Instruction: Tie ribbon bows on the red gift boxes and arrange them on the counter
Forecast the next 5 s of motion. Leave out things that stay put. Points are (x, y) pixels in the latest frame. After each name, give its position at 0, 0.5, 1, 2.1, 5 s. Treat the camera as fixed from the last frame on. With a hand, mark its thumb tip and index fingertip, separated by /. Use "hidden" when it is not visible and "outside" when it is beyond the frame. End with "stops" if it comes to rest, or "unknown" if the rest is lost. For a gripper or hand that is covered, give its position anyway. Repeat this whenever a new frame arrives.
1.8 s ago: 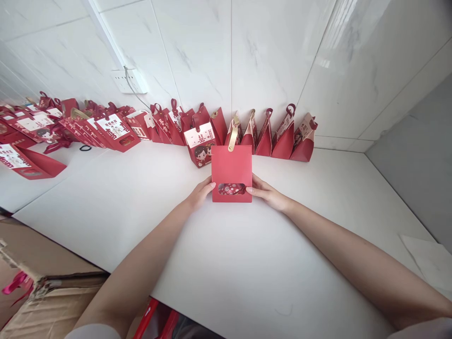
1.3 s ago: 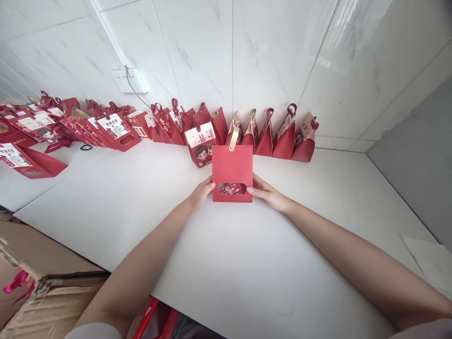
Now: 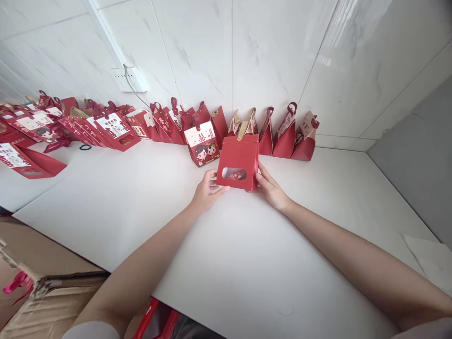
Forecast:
plain red gift box with gold ribbon: (238, 163) (240, 174) (238, 175) (233, 176) hidden
left hand: (229, 188)/(221, 169) (236, 198)/(239, 179) (236, 202)/(237, 174) (213, 176)/(218, 167) unknown
right hand: (256, 173)/(255, 157) (250, 189)/(244, 165) (248, 191)/(241, 169) (247, 183)/(249, 184) (239, 170)/(227, 167)

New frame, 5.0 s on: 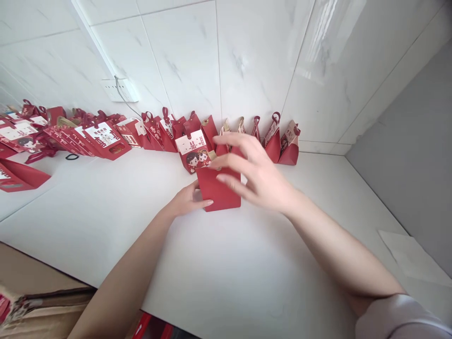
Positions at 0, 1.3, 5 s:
plain red gift box with gold ribbon: hidden (215, 191) (211, 181)
right hand: (225, 178)/(214, 175) (221, 170)/(219, 167) (215, 194)/(218, 169)

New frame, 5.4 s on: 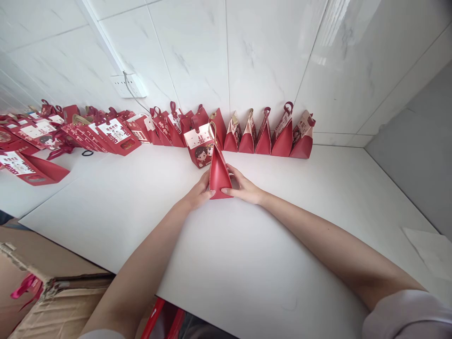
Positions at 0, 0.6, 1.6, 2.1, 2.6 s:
plain red gift box with gold ribbon: (219, 175) (218, 184) (232, 195) stops
left hand: (219, 189)/(220, 169) (211, 177)/(210, 171) (227, 193)/(225, 184) stops
right hand: (222, 191)/(225, 163) (239, 158)/(230, 153) (259, 174)/(256, 178) (255, 178)/(263, 178) (257, 178)/(251, 180)

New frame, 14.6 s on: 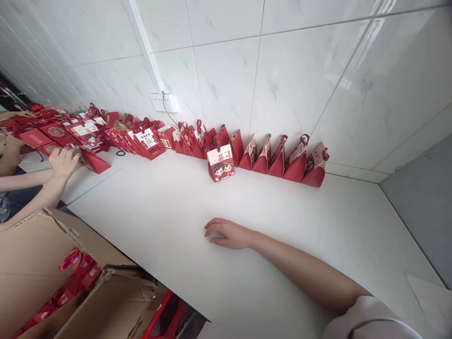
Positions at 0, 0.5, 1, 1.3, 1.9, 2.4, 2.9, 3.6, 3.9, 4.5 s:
red gift box with white wedding label and burgundy ribbon: (297, 163) (297, 163) (297, 163) (302, 163) (264, 221) (271, 210) (267, 177) (308, 184) (307, 202) (298, 227)
right hand: (212, 242)/(206, 239) (295, 166)/(291, 162) (312, 140)/(315, 141) (314, 151)/(318, 144) (290, 199)/(275, 185) (282, 200)/(279, 190) (298, 173)/(302, 168) (353, 173)/(372, 177) (338, 186)/(350, 183) (328, 208)/(334, 207)

